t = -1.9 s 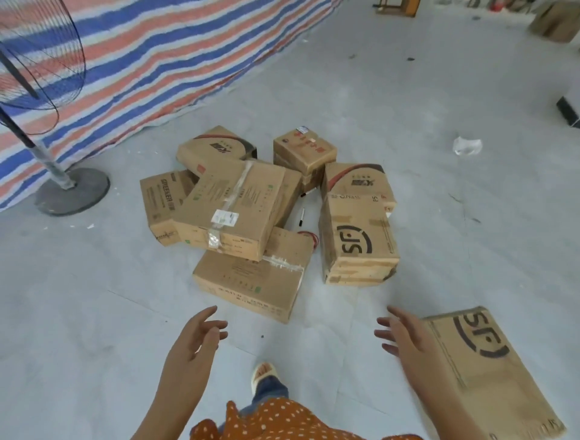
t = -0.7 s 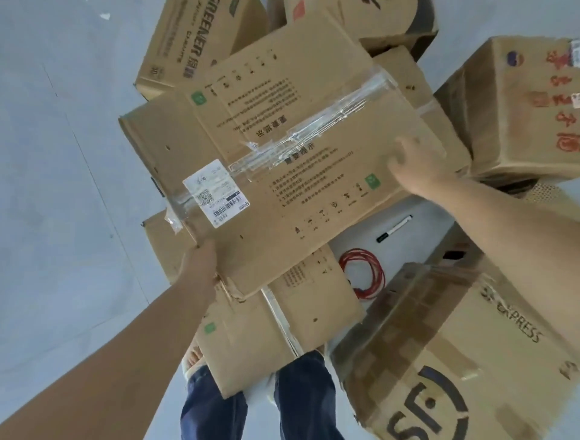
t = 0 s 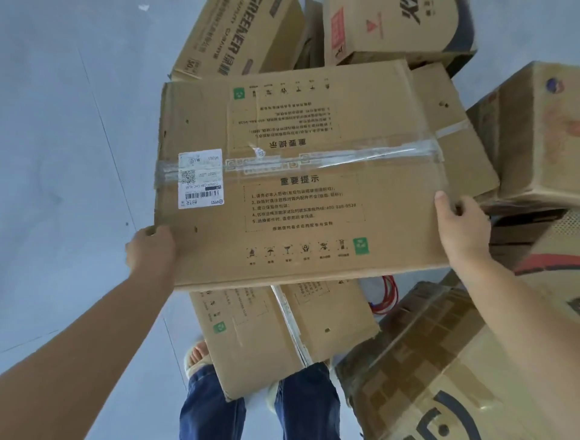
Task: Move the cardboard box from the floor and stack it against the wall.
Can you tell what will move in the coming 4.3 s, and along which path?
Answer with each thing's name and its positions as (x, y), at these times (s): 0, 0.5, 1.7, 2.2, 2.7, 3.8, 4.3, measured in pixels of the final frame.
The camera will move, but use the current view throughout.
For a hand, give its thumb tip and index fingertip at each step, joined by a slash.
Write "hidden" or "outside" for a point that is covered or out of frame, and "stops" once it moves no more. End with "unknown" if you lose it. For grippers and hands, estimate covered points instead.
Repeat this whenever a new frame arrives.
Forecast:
wide cardboard box with white shipping label: (304, 172) (205, 280) hidden hidden hidden hidden hidden
left hand: (155, 238)/(157, 233) outside unknown
right hand: (441, 190)/(446, 206) (455, 239)/(454, 288) unknown

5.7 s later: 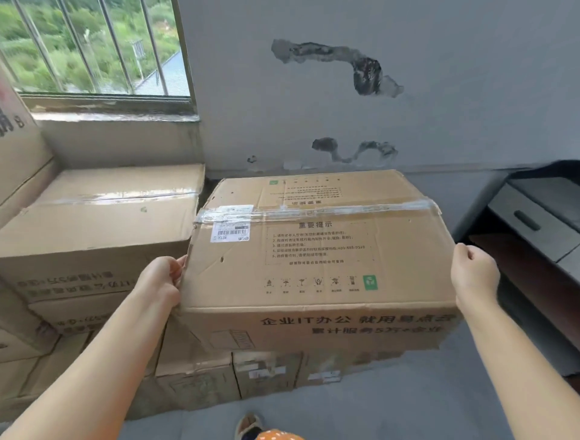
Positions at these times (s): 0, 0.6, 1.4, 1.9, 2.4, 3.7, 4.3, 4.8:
wide cardboard box with white shipping label: (317, 254) (279, 174) (286, 191) (282, 186) (283, 188) (292, 229) hidden hidden
left hand: (180, 277)/(195, 257) (180, 208)/(190, 197) (230, 252)/(207, 222) (227, 240)/(209, 213) (225, 244)/(206, 220) (308, 372)/(325, 351) unknown
right hand: (463, 253)/(467, 268) (374, 179)/(373, 190) (360, 223)/(365, 227) (359, 212)/(359, 215) (360, 222)/(362, 224) outside unknown

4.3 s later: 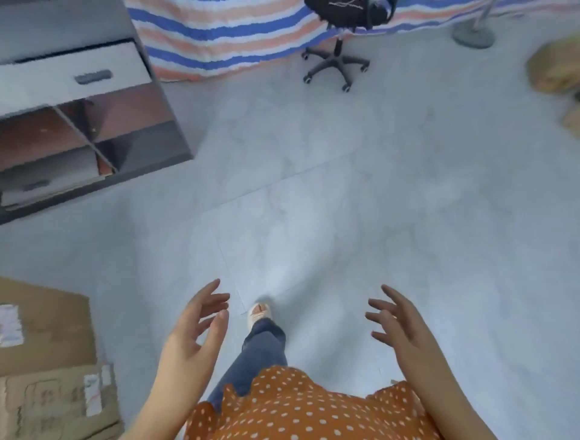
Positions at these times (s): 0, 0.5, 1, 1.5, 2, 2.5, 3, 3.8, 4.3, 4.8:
left hand: (224, 310)/(226, 284) (376, 141)/(396, 120) (540, 141)/(566, 129) outside outside outside outside outside outside outside
right hand: (380, 310)/(378, 285) (497, 228)/(508, 212) outside outside outside outside outside outside outside outside

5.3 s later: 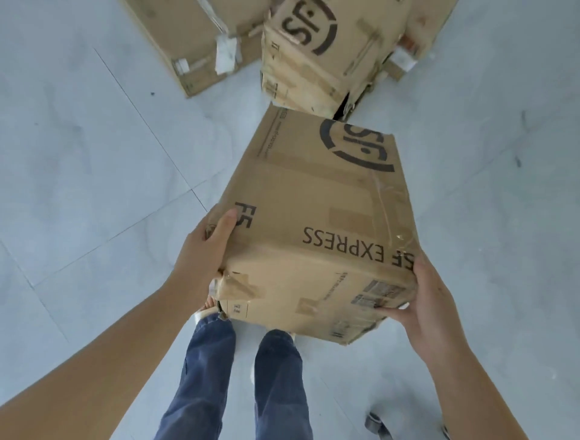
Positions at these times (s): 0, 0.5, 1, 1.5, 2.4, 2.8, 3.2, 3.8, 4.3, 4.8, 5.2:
SF Express cardboard box: (317, 222) (149, 183) hidden hidden hidden hidden hidden hidden hidden hidden hidden
right hand: (414, 256)/(398, 240) (514, 206)/(450, 106) unknown

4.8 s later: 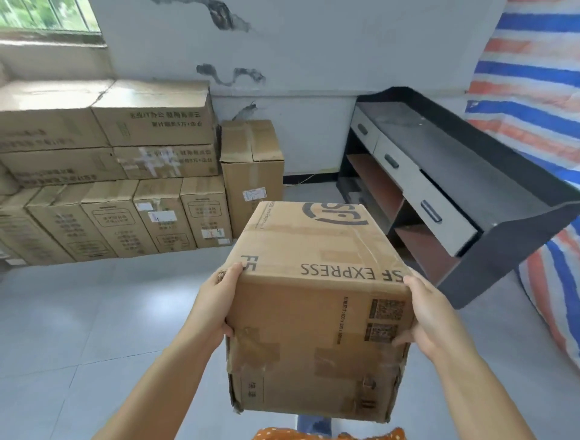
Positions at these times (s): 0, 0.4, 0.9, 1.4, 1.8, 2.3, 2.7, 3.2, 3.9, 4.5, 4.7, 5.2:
SF Express cardboard box: (317, 304) (303, 173) (256, 105) (251, 78) (244, 75) (240, 86) (239, 88) (239, 88) hidden hidden hidden hidden
left hand: (235, 260)/(240, 264) (241, 160)/(246, 160) (210, 86)/(214, 85) (215, 65)/(218, 64) (214, 68)/(220, 67) (213, 82)/(216, 82) (214, 74)/(213, 68) (215, 99)/(221, 93) (196, 150)/(200, 144) (113, 243)/(102, 245) (120, 278)/(108, 286) outside
right hand: (408, 278)/(391, 259) (359, 146)/(347, 135) (299, 90)/(292, 82) (287, 70)/(282, 64) (277, 80)/(274, 72) (272, 93)/(272, 92) (272, 80)/(275, 76) (254, 116)/(261, 116) (148, 202)/(159, 198) outside outside outside

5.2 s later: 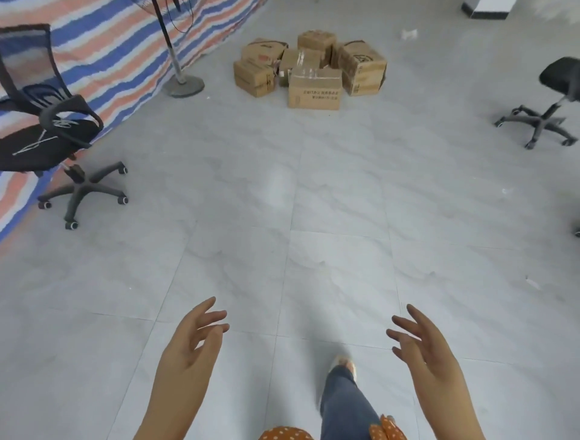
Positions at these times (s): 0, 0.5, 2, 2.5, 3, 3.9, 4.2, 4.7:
wide cardboard box with several tape strips: (315, 89) (315, 89) (315, 89) (315, 89) (315, 89) (315, 89) (316, 88) (317, 69)
left hand: (215, 329)/(219, 298) (339, 164)/(346, 145) (338, 9)/(340, 2) outside outside (297, 58)/(296, 60) (293, 84)/(289, 88) (290, 56)/(291, 56)
right hand: (401, 339)/(402, 309) (460, 176)/(463, 154) (403, 12)/(402, 5) (369, 0)/outside outside (338, 59)/(338, 61) (339, 85)/(343, 88) (346, 60)/(346, 62)

